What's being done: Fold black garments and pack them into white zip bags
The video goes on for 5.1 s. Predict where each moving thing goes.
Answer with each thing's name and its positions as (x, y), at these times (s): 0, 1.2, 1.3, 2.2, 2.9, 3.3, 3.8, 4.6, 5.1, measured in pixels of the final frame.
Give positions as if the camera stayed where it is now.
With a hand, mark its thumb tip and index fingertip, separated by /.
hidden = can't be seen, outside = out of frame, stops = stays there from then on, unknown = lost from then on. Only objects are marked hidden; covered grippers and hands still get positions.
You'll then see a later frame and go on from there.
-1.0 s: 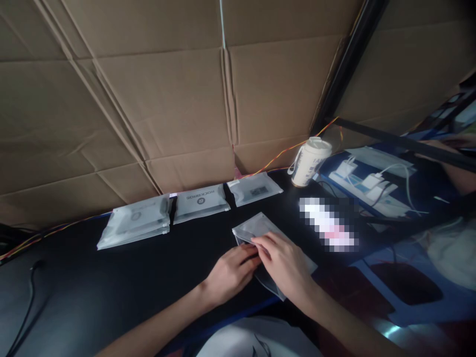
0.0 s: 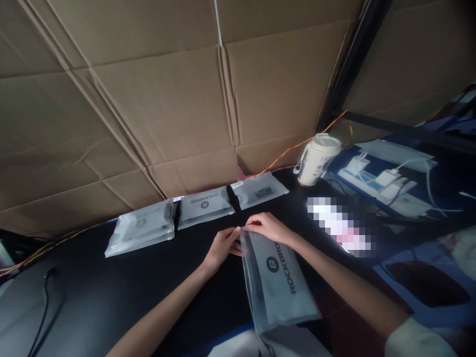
white zip bag with logo: (277, 278) (278, 268) (277, 269) (255, 271) (203, 198) stops
white zip bag with small label: (260, 190) (260, 190) (260, 190) (260, 190) (260, 190) (260, 190) (264, 205) (274, 238) (282, 237)
left hand: (244, 227)/(245, 238) (265, 303)/(262, 317) (263, 302)/(260, 314) (235, 253)/(234, 247) (195, 208)/(199, 207) (194, 224)/(196, 225) (218, 241)/(219, 246) (288, 273)/(288, 281) (265, 232)/(265, 239)
right hand: (244, 226)/(246, 231) (250, 253)/(259, 228) (251, 259)/(259, 232) (274, 255)/(262, 241) (277, 240)/(274, 237) (277, 191)/(275, 197) unknown

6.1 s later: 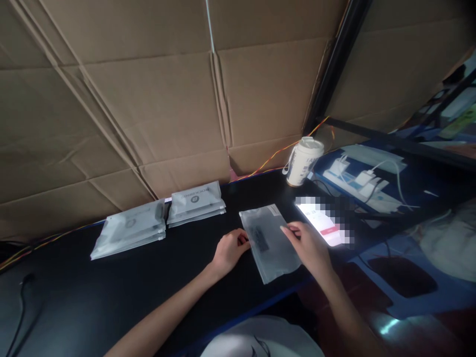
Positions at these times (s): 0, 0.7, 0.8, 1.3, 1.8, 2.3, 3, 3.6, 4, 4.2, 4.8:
white zip bag with small label: (271, 242) (277, 244) (281, 243) stops
black garment: hidden (247, 248) (242, 249) (226, 253) (226, 249) (197, 267) (198, 269) (195, 289) (201, 284) (208, 279) (203, 248)
left hand: (252, 244)/(251, 243) (251, 246)/(245, 239) (240, 248)/(234, 241) (208, 254)/(202, 243) (238, 262)/(241, 252) (158, 305)/(146, 301) (224, 255)/(228, 256) (111, 317)/(109, 324) (141, 283)/(135, 276) (160, 272)/(161, 267) (149, 248)/(148, 249)
right hand: (284, 229)/(287, 229) (283, 215)/(290, 229) (287, 214)/(292, 226) (282, 222)/(292, 211) (265, 240)/(272, 218) (267, 240)/(272, 220) (240, 267)/(234, 267) (252, 262)/(256, 265) (251, 244)/(251, 235) (249, 233)/(246, 223) (242, 209)/(242, 206)

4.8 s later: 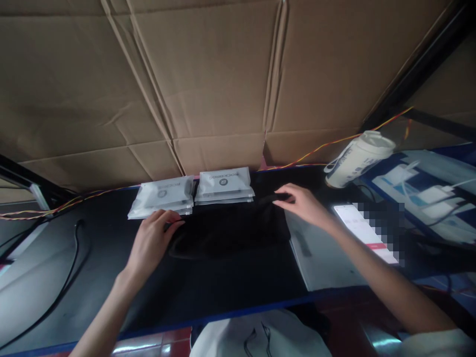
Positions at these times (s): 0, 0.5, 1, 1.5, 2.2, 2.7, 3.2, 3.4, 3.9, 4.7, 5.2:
black garment: (231, 232) (230, 268) (234, 266) (230, 261) (233, 261) (230, 269) (228, 267) (228, 268) (224, 263) (224, 252) (214, 255)
left hand: (181, 221)/(179, 221) (183, 286)/(188, 273) (233, 241)/(230, 220) (235, 253)/(234, 229) (232, 289)/(234, 253) (175, 275)/(155, 271) (169, 269)/(162, 264) (162, 275)/(162, 269) (198, 338)/(199, 295) (164, 252)/(161, 256) (155, 246)/(155, 250)
right hand: (277, 201)/(276, 198) (310, 283)/(293, 279) (245, 238)/(248, 218) (243, 248)/(246, 221) (247, 273)/(246, 238) (186, 232)/(177, 230) (180, 225)/(180, 220) (180, 227)/(181, 222) (256, 265)/(254, 259) (284, 227)/(283, 228) (262, 214)/(267, 218)

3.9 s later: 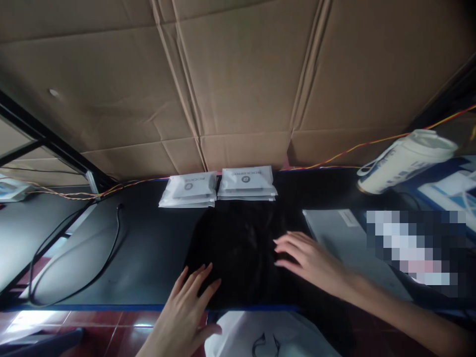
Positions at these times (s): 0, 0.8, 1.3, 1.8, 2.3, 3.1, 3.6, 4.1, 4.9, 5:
black garment: (245, 256) (247, 246) (235, 247) (234, 242) (231, 244) (231, 248) (239, 233) (271, 236) stops
left hand: (220, 322)/(222, 282) (193, 237)/(189, 241) (183, 232)/(182, 235) (187, 222)/(182, 229) (182, 232)/(180, 235) (180, 242)/(176, 232) (192, 216)/(185, 205) (286, 227)/(286, 225) (277, 248)/(279, 227) (274, 246)/(280, 232)
right hand: (279, 261)/(277, 256) (311, 227)/(309, 228) (286, 213)/(290, 217) (285, 213)/(290, 216) (272, 235)/(272, 219) (233, 246)/(248, 220) (252, 235)/(254, 217) (292, 225)/(284, 226) (293, 234)/(298, 233) (290, 235)/(294, 238)

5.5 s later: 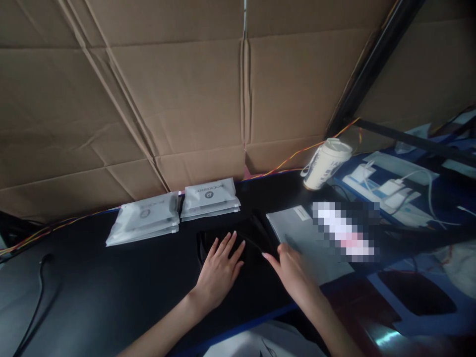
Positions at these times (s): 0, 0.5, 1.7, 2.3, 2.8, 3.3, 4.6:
white zip bag with small label: (306, 245) (306, 245) (306, 245) (306, 245) (306, 245) (306, 245) (281, 241)
black garment: (238, 246) (237, 247) (216, 258) (222, 252) (235, 222) (234, 267) (263, 257)
left hand: (240, 261)/(247, 242) (240, 262)/(246, 242) (220, 246)/(223, 243) (219, 241)/(223, 226) (211, 246)/(206, 228) (221, 277)/(241, 255) (264, 287)/(282, 280)
right hand: (268, 252)/(276, 256) (264, 245)/(270, 238) (212, 293)/(199, 282) (225, 264)/(234, 261) (249, 240)/(247, 233) (246, 290)/(241, 275) (275, 243)/(267, 249)

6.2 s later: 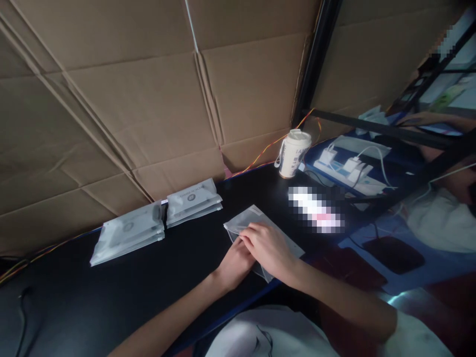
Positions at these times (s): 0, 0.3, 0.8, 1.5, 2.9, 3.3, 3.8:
white zip bag with small label: (264, 241) (263, 247) (267, 250) (265, 234) (248, 202) (240, 194) (248, 191)
right hand: (246, 235)/(242, 243) (234, 238)/(236, 238) (234, 217)/(232, 220) (238, 206)/(236, 211) (231, 200)/(231, 190) (225, 192)/(225, 184) (239, 197)/(233, 189)

